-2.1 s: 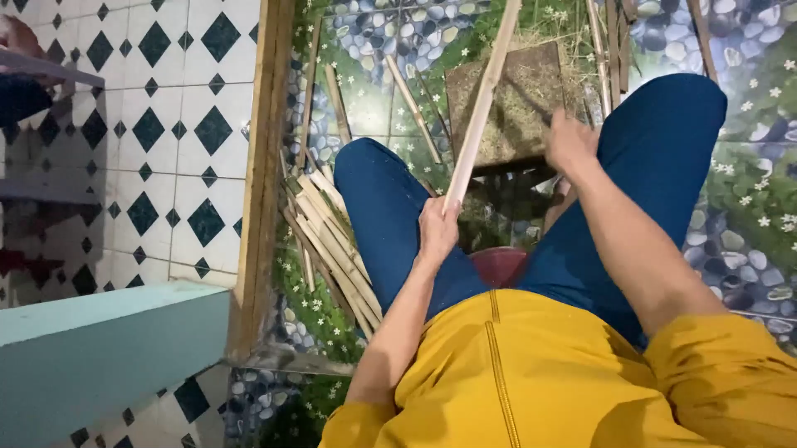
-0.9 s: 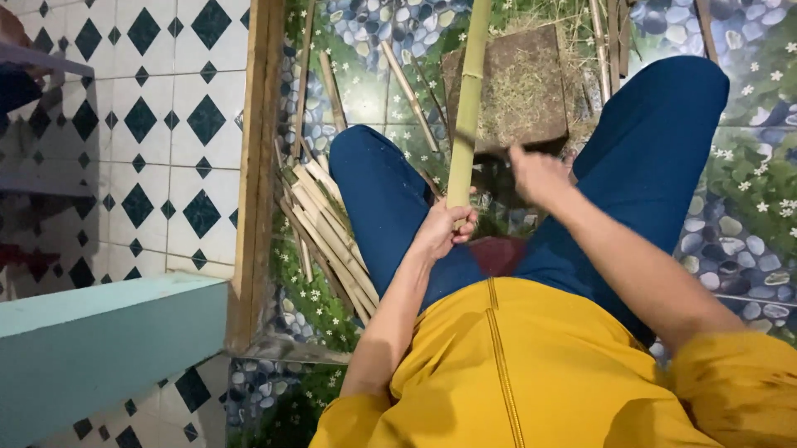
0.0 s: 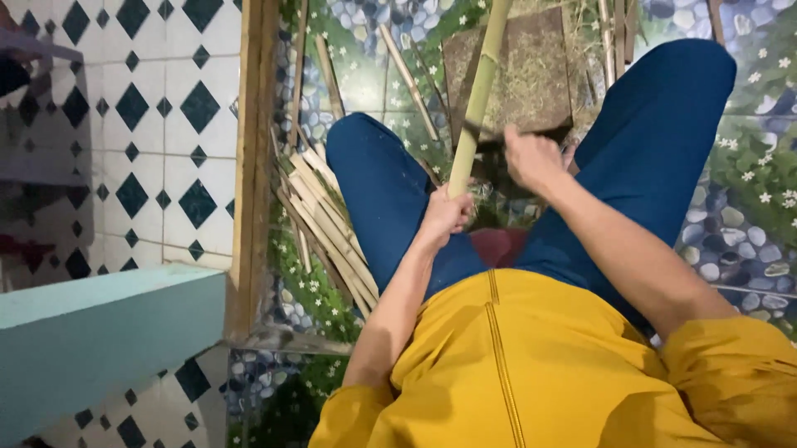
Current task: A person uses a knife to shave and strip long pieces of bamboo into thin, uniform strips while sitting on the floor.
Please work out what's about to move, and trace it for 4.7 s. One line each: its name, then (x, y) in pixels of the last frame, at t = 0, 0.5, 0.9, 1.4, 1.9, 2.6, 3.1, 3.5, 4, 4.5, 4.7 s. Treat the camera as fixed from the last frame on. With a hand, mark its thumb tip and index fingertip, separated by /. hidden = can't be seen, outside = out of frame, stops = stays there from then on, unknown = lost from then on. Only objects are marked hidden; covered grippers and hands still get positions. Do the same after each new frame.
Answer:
dark-bladed knife: (491, 134) (484, 140) (494, 127) (466, 170) (500, 108) (487, 119) (495, 110) (508, 73) (491, 113) (491, 77) (495, 95)
left hand: (470, 195)/(472, 192) (469, 192)/(473, 178) (468, 184)/(474, 174) (467, 193)/(463, 179) (467, 202)/(467, 183) (476, 161)/(471, 140) (477, 159)/(475, 134) (475, 169)/(472, 138) (476, 160)/(474, 137) (476, 156)/(473, 137) (474, 152)/(473, 131)
right hand: (511, 154)/(514, 142) (503, 160)/(504, 150) (507, 148)/(514, 143) (493, 187)/(491, 174) (520, 134)/(527, 132) (514, 141)/(515, 139) (512, 131)/(515, 125) (526, 102)/(528, 100) (512, 132)/(512, 125) (522, 103)/(522, 101) (515, 128)/(514, 116)

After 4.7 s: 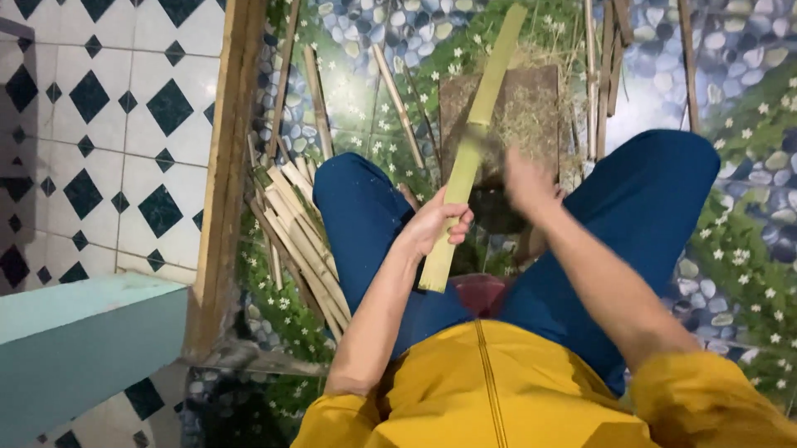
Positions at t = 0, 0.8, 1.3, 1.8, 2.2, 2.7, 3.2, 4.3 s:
long split bamboo strip: (471, 147) (472, 166) (458, 158) (450, 179) (450, 183) (454, 191) (449, 181) (446, 194)
dark-bladed knife: (491, 147) (508, 123) (482, 152) (461, 159) (475, 157) (498, 119) (463, 165) (460, 169)
left hand: (469, 207)/(468, 183) (457, 241)/(457, 204) (462, 202)/(451, 165) (445, 231)/(439, 192) (431, 236)/(434, 199) (432, 257)/(438, 212) (451, 207)/(445, 180) (442, 205)/(441, 200)
right hand: (508, 181)/(507, 169) (505, 155)/(509, 151) (503, 181)/(506, 173) (490, 188)/(495, 180) (496, 183)/(497, 165) (525, 162)/(529, 150) (499, 183)/(499, 179) (491, 198)/(491, 189)

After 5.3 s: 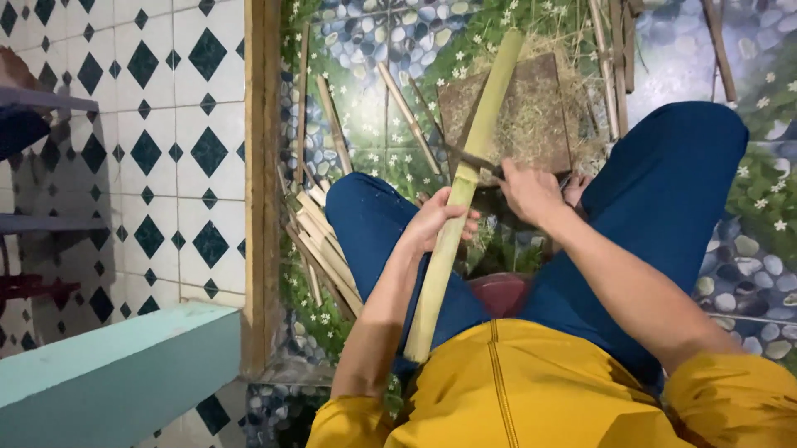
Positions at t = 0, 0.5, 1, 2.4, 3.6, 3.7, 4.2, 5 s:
long split bamboo strip: (461, 197) (456, 210) (459, 211) (447, 212) (464, 206) (462, 211) (454, 210) (453, 210)
dark-bladed knife: (479, 163) (495, 127) (507, 121) (475, 143) (484, 138) (511, 95) (487, 138) (484, 155)
left hand: (466, 207)/(467, 194) (456, 228)/(453, 202) (457, 224)/(460, 214) (456, 226)/(456, 210) (463, 198)/(472, 221) (463, 228)/(458, 207) (461, 227)/(451, 207) (461, 219)/(453, 205)
right hand: (500, 185)/(507, 174) (521, 160)/(527, 147) (535, 145)/(537, 146) (501, 166)/(503, 163) (516, 152)/(522, 153) (547, 104)/(543, 113) (517, 157)/(518, 159) (513, 176)/(516, 176)

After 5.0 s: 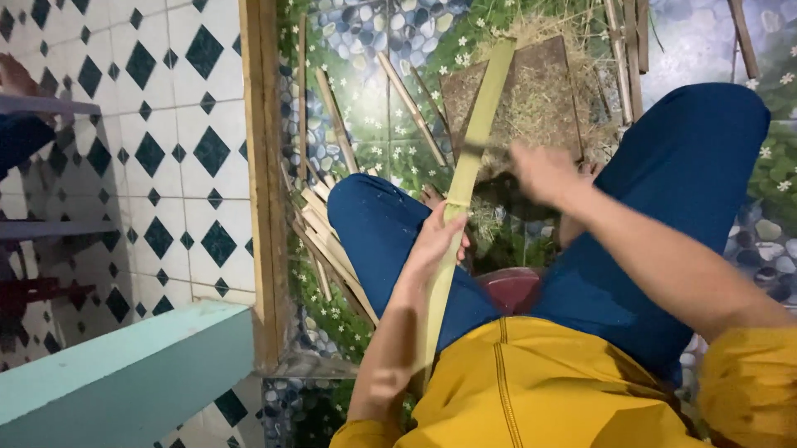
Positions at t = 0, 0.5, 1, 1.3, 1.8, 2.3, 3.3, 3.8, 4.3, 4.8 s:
long split bamboo strip: (457, 207) (453, 211) (453, 208) (447, 220) (450, 236) (449, 241) (448, 241) (450, 237) stops
dark-bladed knife: (488, 149) (464, 181) (464, 167) (484, 132) (476, 141) (500, 99) (515, 87) (468, 185) (476, 166) (493, 125)
left hand: (466, 217)/(457, 202) (452, 203)/(464, 202) (450, 197)/(468, 195) (443, 206)/(465, 204) (442, 240)/(456, 247) (442, 242)/(455, 243) (442, 240)/(451, 249) (443, 234)/(457, 231) (443, 233)/(450, 216) (438, 219)/(451, 251)
right hand: (518, 170)/(521, 169) (512, 190)/(495, 177) (507, 182)/(499, 175) (520, 156)/(518, 149) (516, 161)/(515, 158) (534, 129)/(529, 126) (540, 122)/(542, 116) (516, 191)/(497, 180) (519, 179)/(511, 173) (523, 151)/(524, 146)

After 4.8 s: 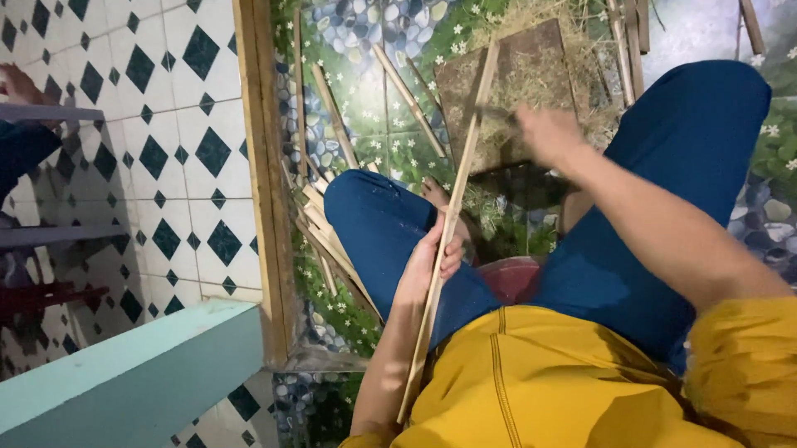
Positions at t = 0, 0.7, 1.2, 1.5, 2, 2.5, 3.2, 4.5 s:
long split bamboo strip: (451, 221) (456, 216) (457, 214) (450, 212) (450, 212) (458, 213) (461, 211) (465, 208)
dark-bladed knife: (496, 112) (461, 166) (466, 145) (458, 136) (462, 145) (468, 161) (508, 94) (541, 71)
left hand: (442, 209)/(456, 242) (440, 204)/(471, 228) (438, 209)/(476, 207) (433, 207)/(474, 202) (432, 207)/(472, 203) (452, 211)/(471, 210) (465, 220)/(462, 211) (467, 220)/(469, 208)
right hand: (527, 138)/(528, 133) (507, 179)/(496, 166) (507, 157)/(500, 147) (501, 141)/(487, 128) (503, 146)/(495, 135) (519, 167)/(506, 158) (546, 114)/(547, 116) (584, 85)/(577, 89)

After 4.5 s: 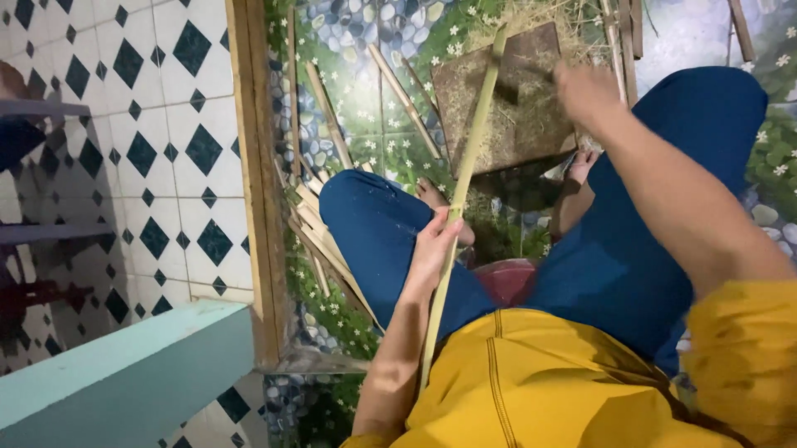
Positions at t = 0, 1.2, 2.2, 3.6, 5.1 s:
dark-bladed knife: (533, 72) (495, 117) (496, 124) (490, 131) (518, 81)
left hand: (460, 220)/(462, 209) (449, 212)/(472, 215) (461, 215)/(462, 202) (461, 222)/(450, 190) (455, 245)/(454, 209)
right hand: (575, 87)/(568, 91) (522, 141)/(522, 136) (526, 152)/(530, 152) (529, 159)/(528, 151) (564, 102)/(543, 94)

